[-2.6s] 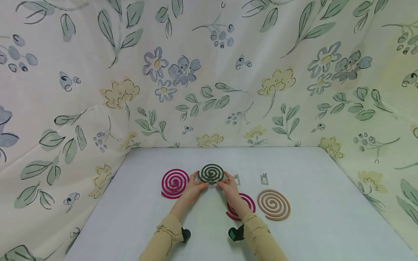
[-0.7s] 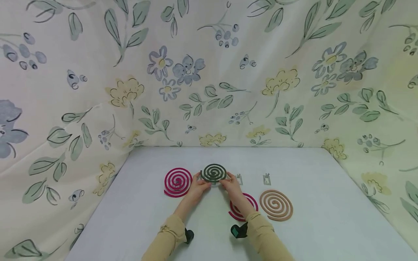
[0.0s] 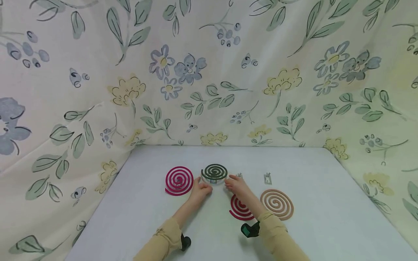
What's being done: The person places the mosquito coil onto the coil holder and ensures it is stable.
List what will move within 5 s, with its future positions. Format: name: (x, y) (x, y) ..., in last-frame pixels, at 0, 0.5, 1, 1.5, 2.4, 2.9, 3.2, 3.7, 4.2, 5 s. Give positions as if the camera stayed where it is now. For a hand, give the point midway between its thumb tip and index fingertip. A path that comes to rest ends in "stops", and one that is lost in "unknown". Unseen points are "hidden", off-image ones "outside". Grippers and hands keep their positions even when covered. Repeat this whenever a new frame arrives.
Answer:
magenta mosquito coil: (244, 206) (244, 206) (244, 206) (244, 206) (244, 206) (243, 203) (244, 199) (242, 182) (242, 175) (243, 171)
left hand: (205, 184) (208, 191) (225, 198) (230, 207) (231, 207) (231, 204) (232, 199) (228, 181) (226, 177) (234, 177)
right hand: (227, 179) (236, 185) (250, 192) (257, 205) (254, 209) (254, 206) (254, 202) (253, 185) (252, 179) (253, 176)

